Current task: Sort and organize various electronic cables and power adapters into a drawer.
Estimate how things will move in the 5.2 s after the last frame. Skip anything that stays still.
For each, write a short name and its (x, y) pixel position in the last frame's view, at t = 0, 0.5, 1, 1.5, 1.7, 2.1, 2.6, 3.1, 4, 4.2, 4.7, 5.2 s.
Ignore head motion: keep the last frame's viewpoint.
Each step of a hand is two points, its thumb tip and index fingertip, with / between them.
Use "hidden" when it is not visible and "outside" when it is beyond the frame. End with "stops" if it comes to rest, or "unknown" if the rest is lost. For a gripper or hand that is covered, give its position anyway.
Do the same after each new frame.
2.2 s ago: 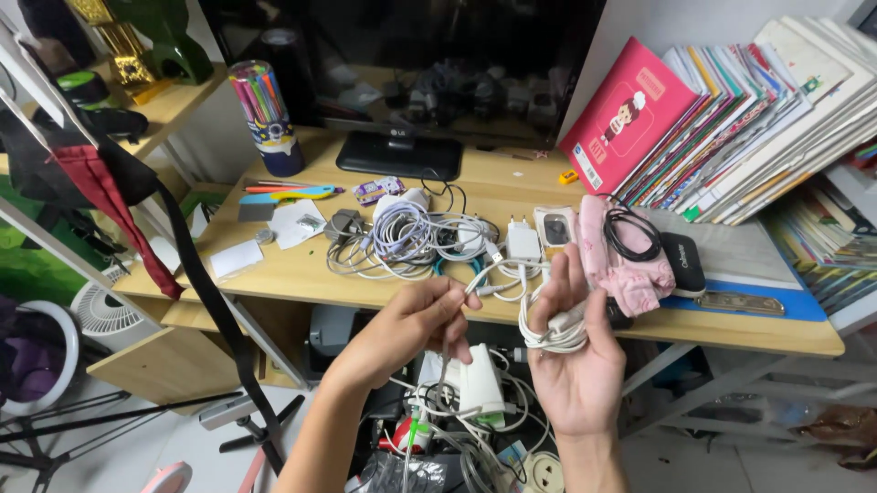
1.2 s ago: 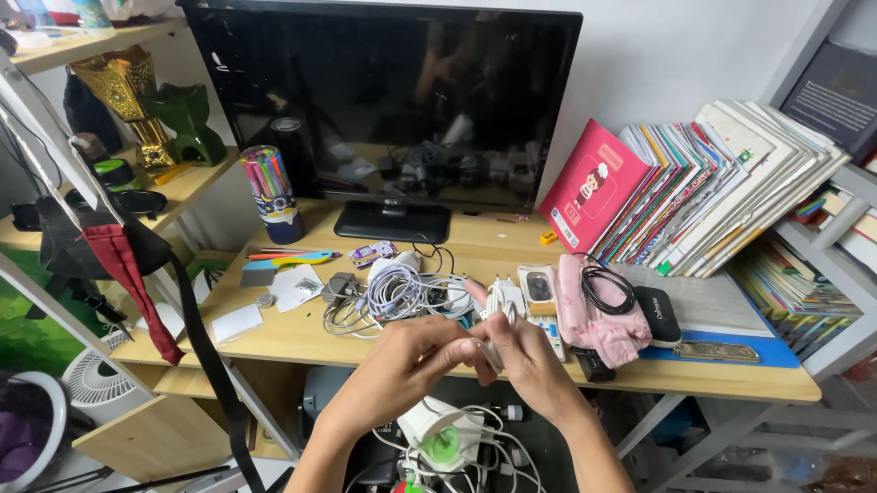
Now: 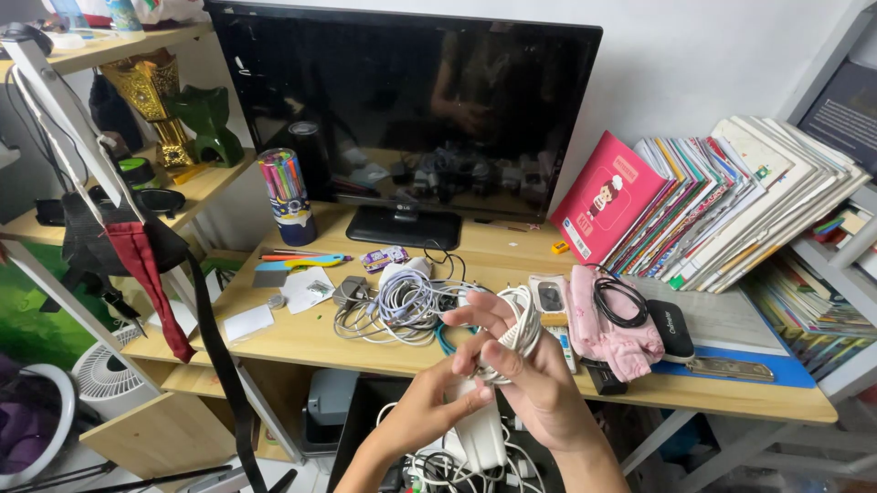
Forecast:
white corded mosquito repellent device: (477, 435) (431, 457) (408, 410) (454, 369) (460, 371) (459, 383) (475, 392) (464, 407) (511, 230) (509, 224) (505, 236) (503, 248)
left hand: (488, 395)/(483, 374) (460, 409)/(468, 410) (415, 380)/(443, 384) (417, 359)/(447, 353) (457, 415)/(409, 321) (448, 402)/(486, 342) (494, 415)/(469, 343) (449, 435)/(482, 338) (522, 248)/(470, 181) (520, 241)/(488, 184) (520, 250)/(501, 210) (507, 271)/(498, 224)
right hand: (491, 345)/(467, 299) (465, 378)/(457, 363) (449, 412)/(454, 374) (454, 412)/(467, 344) (459, 416)/(468, 346) (523, 349)/(489, 349) (515, 359)/(510, 385) (518, 382)/(485, 391) (510, 269)/(534, 206) (510, 257)/(527, 198) (506, 267)/(515, 223) (507, 281)/(514, 224)

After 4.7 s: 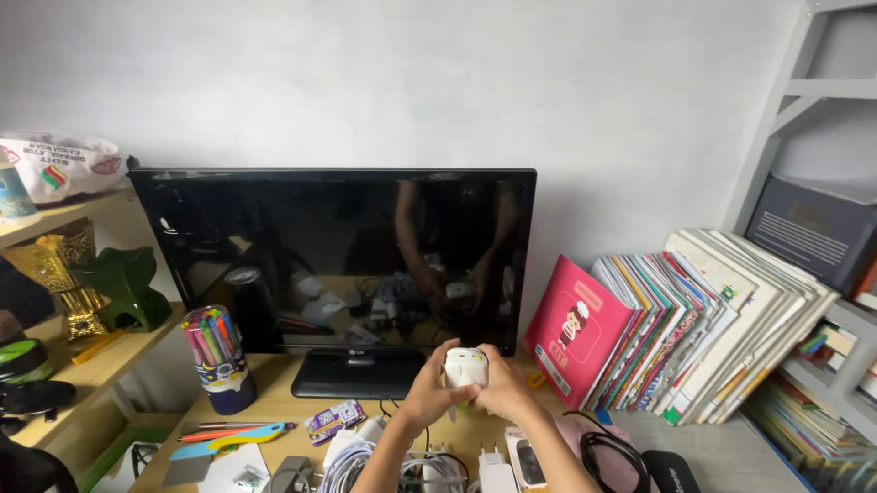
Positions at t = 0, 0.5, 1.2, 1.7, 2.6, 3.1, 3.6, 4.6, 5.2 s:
left hand: (481, 391)/(458, 340) (471, 412)/(458, 352) (471, 414)/(445, 326) (460, 476)/(456, 416) outside outside outside outside outside
right hand: (470, 406)/(476, 350) (475, 421)/(477, 348) (491, 414)/(486, 342) (467, 449)/(459, 394) outside outside outside outside outside

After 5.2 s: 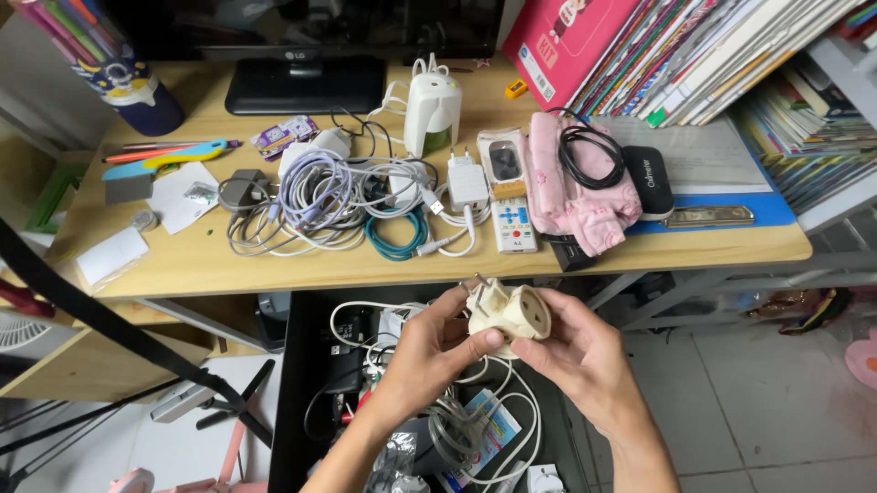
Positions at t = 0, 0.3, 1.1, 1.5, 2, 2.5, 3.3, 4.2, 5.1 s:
cream multi-socket plug adapter: (508, 312) (617, 253) (712, 175) (699, 173) stops
coiled clear tube with green connector: (455, 431) (455, 431) (455, 431) (455, 431) (455, 431) (455, 431) (443, 397) (430, 373) (453, 474)
left hand: (499, 341)/(490, 286) (569, 281)/(560, 235) (643, 212)/(634, 180) (645, 201)/(635, 171) (581, 216)/(575, 180) (445, 372)/(455, 356) (406, 398)/(435, 368) (411, 353)/(388, 354) (468, 446)/(450, 446)
right hand: (523, 344)/(527, 294) (618, 277)/(642, 236) (690, 180)/(736, 169) (676, 179)/(724, 169) (653, 214)/(675, 193) (491, 361)/(492, 350) (468, 423)/(474, 407) (504, 375)/(490, 324) (453, 338)/(440, 332)

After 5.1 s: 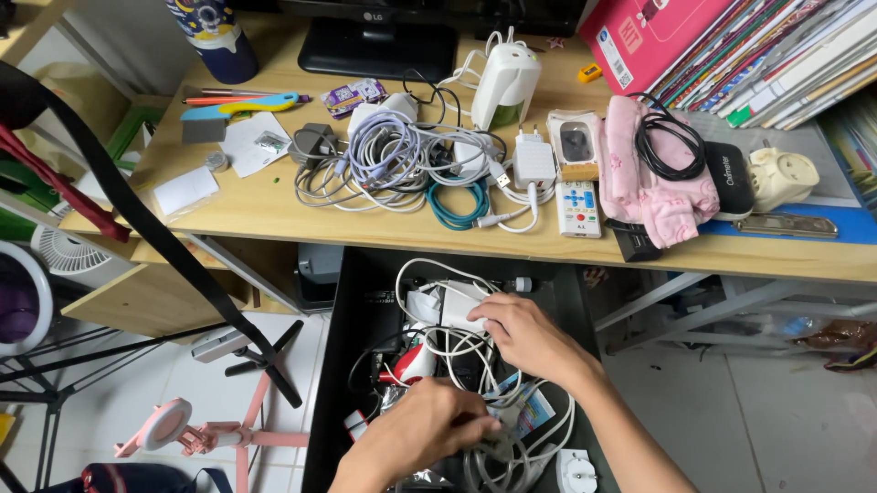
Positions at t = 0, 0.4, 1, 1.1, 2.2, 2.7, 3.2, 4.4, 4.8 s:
coiled clear tube with green connector: (496, 455) (497, 425) stops
thick white cable: (548, 438) (468, 359) (487, 340) (489, 335) (433, 374) (473, 379) (543, 359) (597, 324) (569, 332)
small white and grey connector: (529, 323) (529, 323) hidden hidden (525, 330) (531, 299) stops
left hand: (495, 432)/(476, 429) (429, 305)/(412, 279) (456, 359)/(442, 330) (456, 360)/(440, 338) (382, 376)/(381, 346) (420, 337)/(416, 318) (529, 369)/(509, 349) (497, 374)/(514, 380) (509, 419)/(504, 415)
right hand: (487, 323)/(473, 315) (466, 368)/(456, 355) (492, 339)/(488, 335) (502, 325)/(498, 321) (534, 339)/(537, 322) (542, 352)/(538, 316) (547, 303)/(531, 296) (540, 372)/(522, 369) (624, 284)/(590, 284)

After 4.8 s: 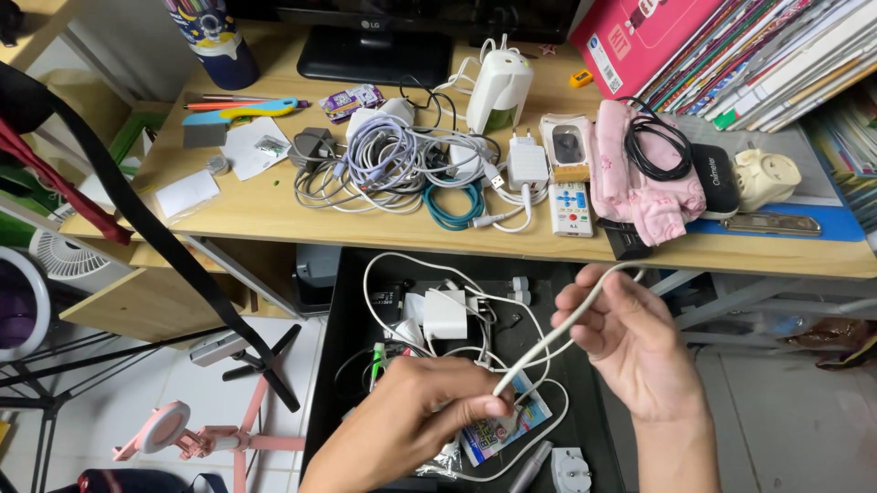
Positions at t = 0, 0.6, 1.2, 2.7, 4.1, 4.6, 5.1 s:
thick white cable: (562, 329) (335, 284) (483, 264) (545, 306) (465, 338) (525, 335) (575, 317)
left hand: (504, 415)/(500, 411) (192, 238)/(246, 243) (472, 346)/(478, 306) (534, 374)/(523, 373) (456, 329)/(444, 314) (495, 340)/(491, 348) (470, 391)/(463, 375)
right hand: (616, 284)/(583, 285) (498, 404)/(494, 411) (578, 334)/(553, 339) (558, 335)/(510, 269) (461, 376)/(476, 411) (564, 300)/(518, 336) (618, 260)/(568, 259)

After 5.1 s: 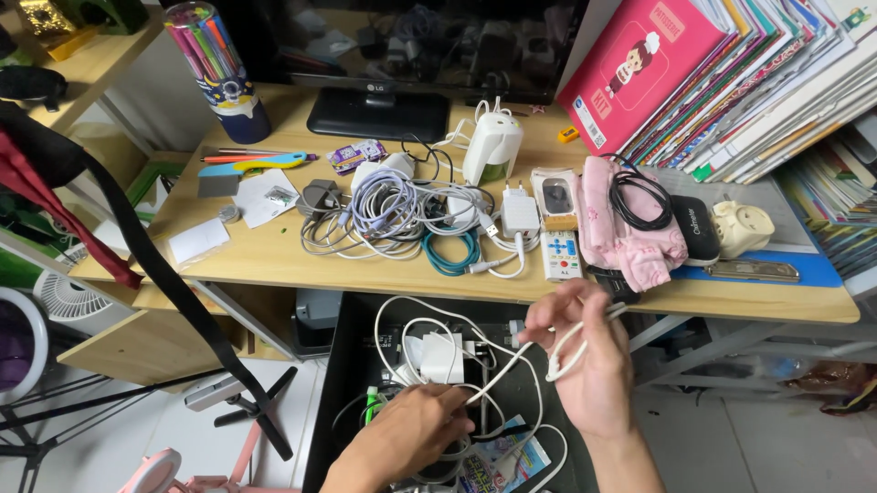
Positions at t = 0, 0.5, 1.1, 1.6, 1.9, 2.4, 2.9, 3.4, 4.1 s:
thick white cable: (565, 351) (512, 350) (520, 364) (555, 355) (544, 363) (583, 327) (509, 352) (497, 394) (434, 279)
left hand: (468, 426)/(460, 409) (473, 411)/(460, 391) (480, 359)/(490, 356) (506, 381)/(487, 342) (536, 405)/(542, 364) (506, 440)/(504, 425) (469, 391)/(465, 375) (476, 372)/(500, 361) (390, 259)/(398, 237)
right hand: (603, 297)/(558, 296) (481, 349)/(465, 378) (533, 381)/(478, 405) (602, 336)/(533, 315) (582, 338)/(511, 310) (530, 319)/(499, 298) (486, 386)/(501, 426) (486, 427)/(493, 451) (461, 252)/(462, 245)

